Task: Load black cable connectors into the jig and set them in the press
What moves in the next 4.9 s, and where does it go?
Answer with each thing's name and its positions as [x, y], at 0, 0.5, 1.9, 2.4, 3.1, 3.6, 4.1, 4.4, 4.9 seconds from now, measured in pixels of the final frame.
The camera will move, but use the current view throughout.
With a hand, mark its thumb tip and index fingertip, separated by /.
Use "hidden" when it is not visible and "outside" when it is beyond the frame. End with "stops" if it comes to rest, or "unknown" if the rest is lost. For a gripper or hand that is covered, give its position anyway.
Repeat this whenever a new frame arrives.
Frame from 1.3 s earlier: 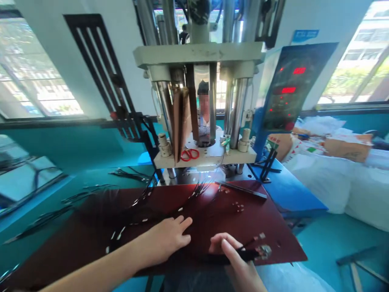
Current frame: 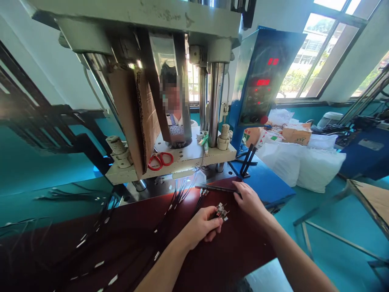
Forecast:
black cable bundle with bare metal connectors: [176, 232] [178, 238] [177, 245] [174, 244] [176, 240] [173, 241] [175, 240] [174, 239] [172, 237]
long dark metal jig bar: [220, 189] [233, 203] [227, 205] [222, 206] [223, 206] [222, 207] [223, 208] [220, 208] [218, 211]
left hand: [224, 220]/[221, 221] [227, 226]/[221, 228] [226, 223]/[225, 230] [226, 224]/[223, 230] [224, 218]/[223, 221] [216, 207]/[217, 214] [221, 216]/[217, 217] [218, 213]/[215, 218] [214, 207]/[213, 206]
right hand: [235, 193]/[229, 185] [245, 223]/[242, 222] [233, 219]/[227, 210] [229, 220]/[224, 210] [231, 220]/[225, 211] [229, 220]/[224, 210] [230, 221]/[226, 208] [229, 223]/[224, 209] [226, 222]/[222, 209]

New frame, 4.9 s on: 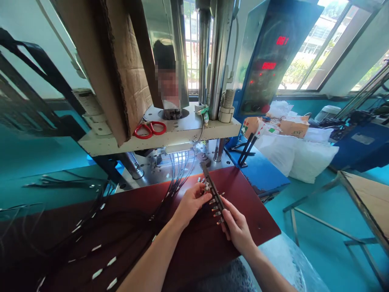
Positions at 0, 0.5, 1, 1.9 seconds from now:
left hand: [213, 194]/[211, 194] [212, 194]/[208, 197] [210, 195]/[204, 199] [207, 189]/[202, 194]

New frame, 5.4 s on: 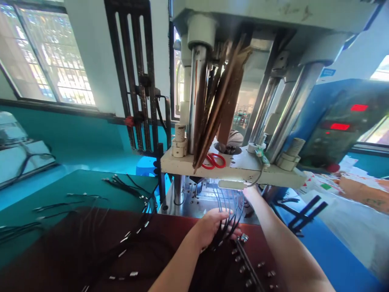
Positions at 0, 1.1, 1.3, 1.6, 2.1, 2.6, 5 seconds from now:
black cable bundle with molded connectors: [218, 237] outside outside outside outside outside [58, 270]
long dark metal jig bar: hidden [296, 251] [297, 269] [310, 287] [299, 279] stops
left hand: [230, 215]/[233, 214] outside outside outside outside [205, 224]/[202, 243] outside/[165, 255]
right hand: [239, 173]/[235, 176] [331, 265]/[327, 262] outside outside/[327, 286] outside outside outside

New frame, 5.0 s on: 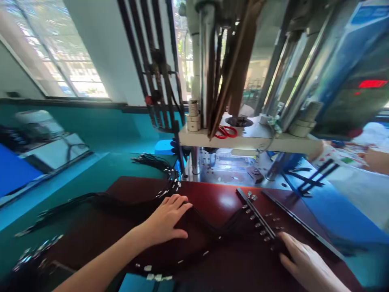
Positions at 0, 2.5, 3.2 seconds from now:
black cable bundle with bare metal connectors: [228, 231] [220, 181] [219, 181]
left hand: [185, 228]/[192, 205] [240, 169]/[238, 162] [231, 171]/[234, 164]
right hand: [285, 252]/[277, 239] [240, 166]/[238, 164] [243, 167]/[240, 166]

